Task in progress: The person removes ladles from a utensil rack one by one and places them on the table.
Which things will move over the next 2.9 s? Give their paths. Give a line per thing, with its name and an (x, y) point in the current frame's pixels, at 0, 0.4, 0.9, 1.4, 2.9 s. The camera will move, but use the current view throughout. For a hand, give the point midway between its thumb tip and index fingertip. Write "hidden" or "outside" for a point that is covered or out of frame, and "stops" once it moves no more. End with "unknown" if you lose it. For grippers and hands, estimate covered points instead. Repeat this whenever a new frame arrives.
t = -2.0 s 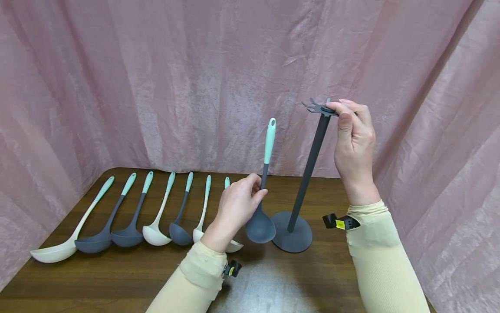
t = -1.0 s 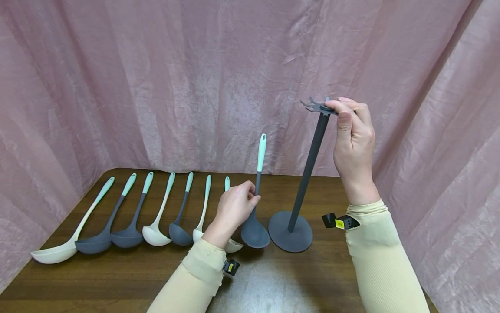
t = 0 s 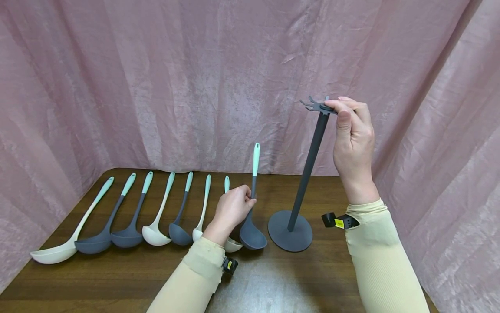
dark gray ladle with mint handle: (253, 194) (251, 196) (252, 197) (250, 204) hidden

